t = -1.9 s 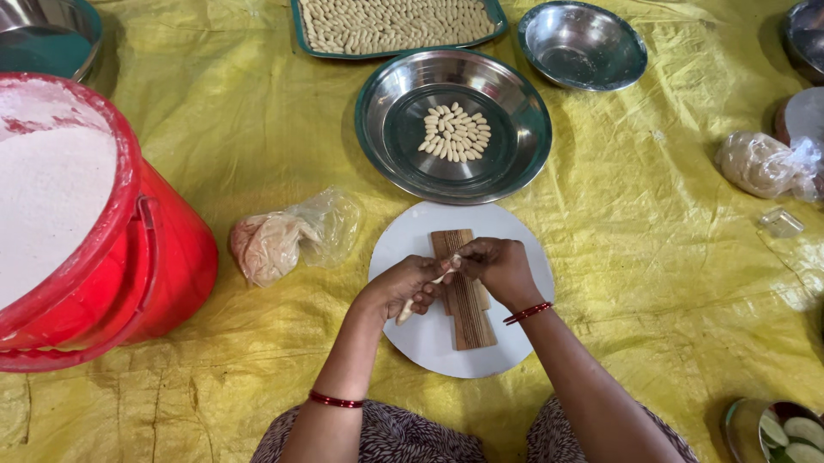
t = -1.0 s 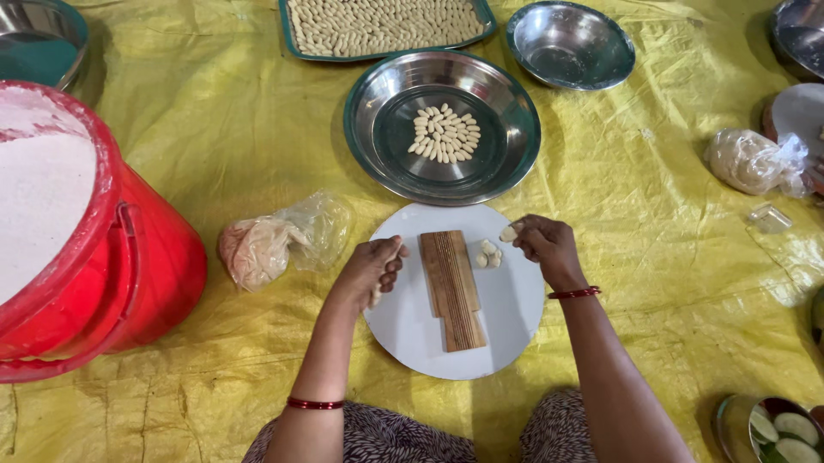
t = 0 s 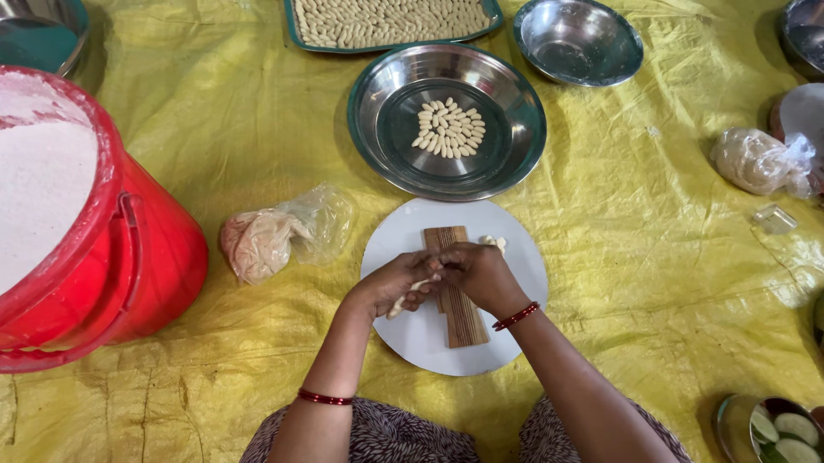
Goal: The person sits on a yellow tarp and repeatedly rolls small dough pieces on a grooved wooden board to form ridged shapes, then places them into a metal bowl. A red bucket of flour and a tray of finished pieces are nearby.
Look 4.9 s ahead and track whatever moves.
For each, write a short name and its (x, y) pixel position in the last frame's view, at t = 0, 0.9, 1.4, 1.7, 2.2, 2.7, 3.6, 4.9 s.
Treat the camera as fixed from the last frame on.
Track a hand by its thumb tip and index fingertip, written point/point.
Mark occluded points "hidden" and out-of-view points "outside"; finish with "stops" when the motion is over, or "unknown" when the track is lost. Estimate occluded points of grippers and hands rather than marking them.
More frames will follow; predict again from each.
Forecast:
rope of dough: (404, 298) (398, 305) (392, 286) (411, 288) (408, 289) (392, 306) (401, 279) hidden
left hand: (438, 261)/(442, 256) (435, 261)/(424, 278) (422, 239)/(427, 259) (438, 260)/(440, 247) (438, 265)/(437, 284) (437, 269)/(428, 285) (420, 239)/(431, 236) (404, 248)/(405, 254)
right hand: (439, 273)/(435, 261) (465, 258)/(464, 273) (516, 245)/(526, 245) (463, 267)/(455, 247) (441, 266)/(439, 257) (447, 280)/(440, 269) (511, 246)/(517, 240) (521, 242)/(516, 236)

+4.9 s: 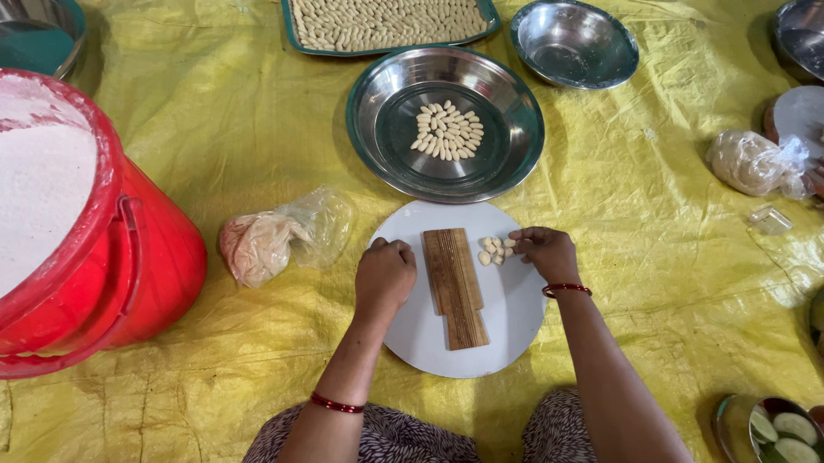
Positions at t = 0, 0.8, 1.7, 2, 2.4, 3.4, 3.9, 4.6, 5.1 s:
small dough piece: (510, 242) hidden hidden hidden hidden (473, 248) (462, 246) (448, 242) (448, 184)
left hand: (403, 251)/(404, 257) (467, 273)/(483, 244) (375, 239)/(426, 225) (355, 245)/(408, 224) (377, 238)/(416, 251) (463, 262)/(449, 234) (458, 316)/(438, 225) (454, 319)/(429, 226) (426, 237)/(408, 198)
right hand: (520, 244)/(515, 238) (387, 294)/(395, 229) (386, 301)/(404, 230) (381, 316)/(390, 247) (376, 333)/(373, 260) (472, 252)/(475, 245) (454, 277)/(456, 257) (449, 233)/(456, 218) (454, 195)/(458, 184)

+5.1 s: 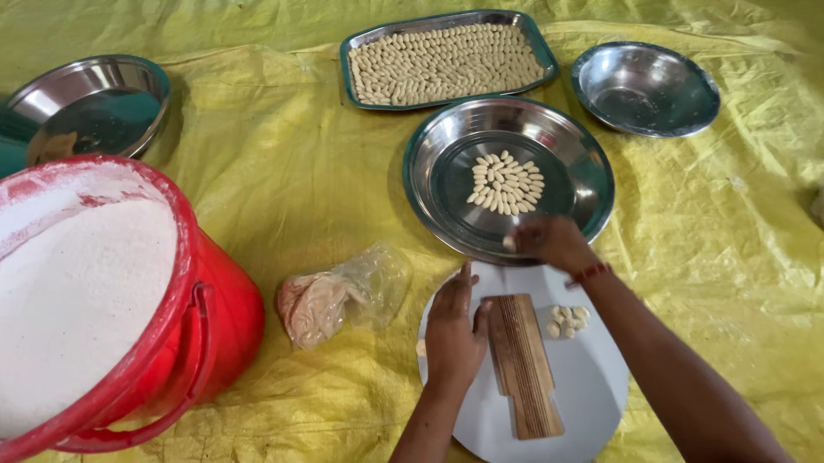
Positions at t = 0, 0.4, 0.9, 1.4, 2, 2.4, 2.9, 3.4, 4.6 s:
small dough piece: (509, 242) (472, 189) stops
left hand: (487, 302)/(468, 261) (481, 303)/(468, 264) (484, 306)/(475, 267) (485, 307)/(477, 268) (483, 296)/(475, 256) (489, 292)/(478, 261) (443, 303)/(487, 268) (462, 319)/(523, 297) (467, 302)/(521, 290)
right hand: (512, 248)/(515, 237) (477, 190)/(474, 185) (479, 186)/(473, 188) (482, 188)/(473, 195) (576, 288)/(558, 279) (582, 327)/(584, 309) (445, 379)/(430, 321) (438, 371)/(441, 285) (424, 382)/(424, 302)

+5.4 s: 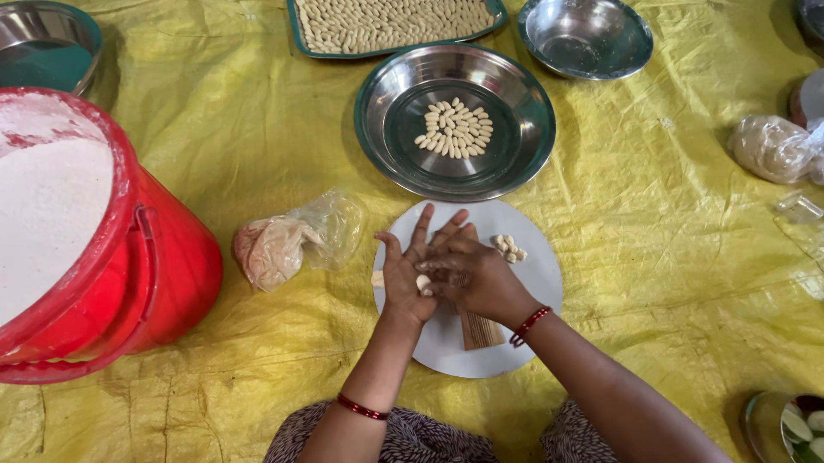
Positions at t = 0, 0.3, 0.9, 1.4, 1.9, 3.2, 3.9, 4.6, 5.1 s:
small dough piece: (424, 283) (451, 249) (467, 268) (463, 247) (461, 227) (424, 137) stops
small dough piece: hidden hidden hidden hidden hidden hidden hidden (465, 269) (524, 372)
small dough piece: hidden hidden hidden hidden hidden hidden hidden (470, 253) (484, 239)
left hand: (373, 229)/(435, 205) (380, 228)/(397, 219) (464, 300)/(448, 220) (466, 308)/(447, 219) (465, 275)/(448, 210) (445, 251)/(440, 207) (437, 231)/(433, 196) (422, 227)/(449, 218) (455, 254)/(459, 243)
right hand: (433, 292)/(429, 270) (451, 256)/(454, 247) (470, 274)/(468, 249) (462, 242)/(468, 224) (471, 235)/(469, 223) (438, 129)/(431, 133) (536, 250)/(513, 239) (472, 258)/(477, 244) (485, 251)/(488, 236)

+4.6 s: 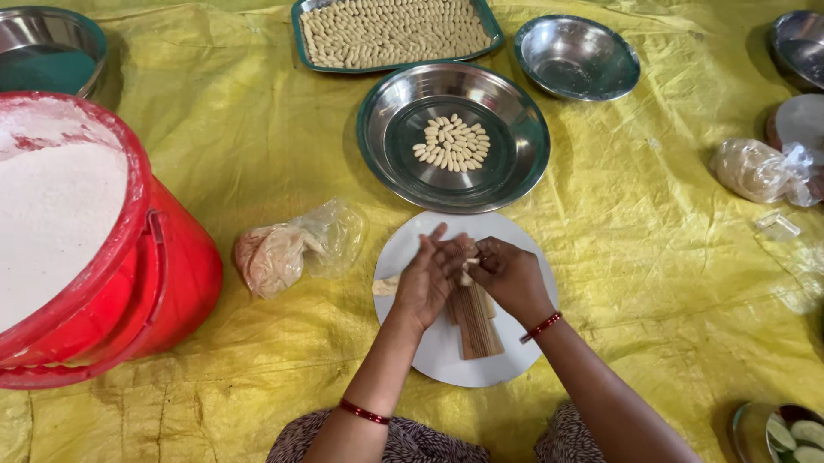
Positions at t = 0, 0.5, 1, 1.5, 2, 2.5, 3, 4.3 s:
small dough piece: (465, 279) (523, 381) (523, 381) (508, 336) (492, 291) (477, 244) hidden hidden
small dough piece: (471, 262) (484, 249) (520, 249) stops
left hand: (422, 237)/(447, 230) (453, 265)/(456, 254) (422, 265)/(433, 255) (433, 272)/(434, 259) (426, 260)/(427, 245) (407, 234)/(435, 225) (416, 259)/(458, 241) (401, 262)/(460, 252)
right hand: (470, 268)/(475, 255) (483, 262)/(486, 248) (539, 342)/(547, 346) (517, 398)/(518, 402) (536, 302)/(545, 312) (491, 263)/(489, 245) (408, 316)/(398, 245) (398, 313)/(396, 252)

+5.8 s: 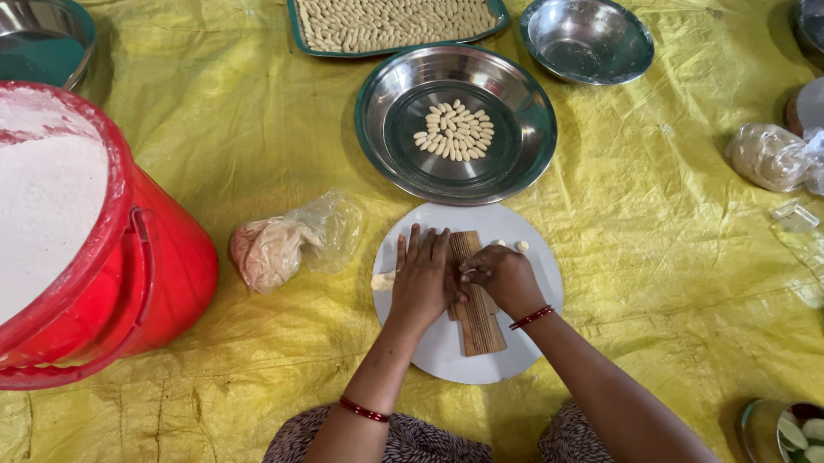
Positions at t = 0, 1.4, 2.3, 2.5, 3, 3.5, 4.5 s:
small dough piece: (469, 274) (473, 226) (427, 131) (424, 132) stops
left hand: (465, 299)/(443, 229) (455, 260)/(434, 212) (442, 244)/(433, 215) (441, 245)/(432, 215) (436, 240)/(430, 211) (445, 243)/(440, 215) (441, 256)/(482, 244)
right hand: (467, 277)/(467, 268) (478, 234)/(482, 228) (431, 127)/(432, 125) (432, 130)/(429, 128) (466, 129)/(455, 126) (532, 264)/(528, 251) (398, 311)/(400, 232)

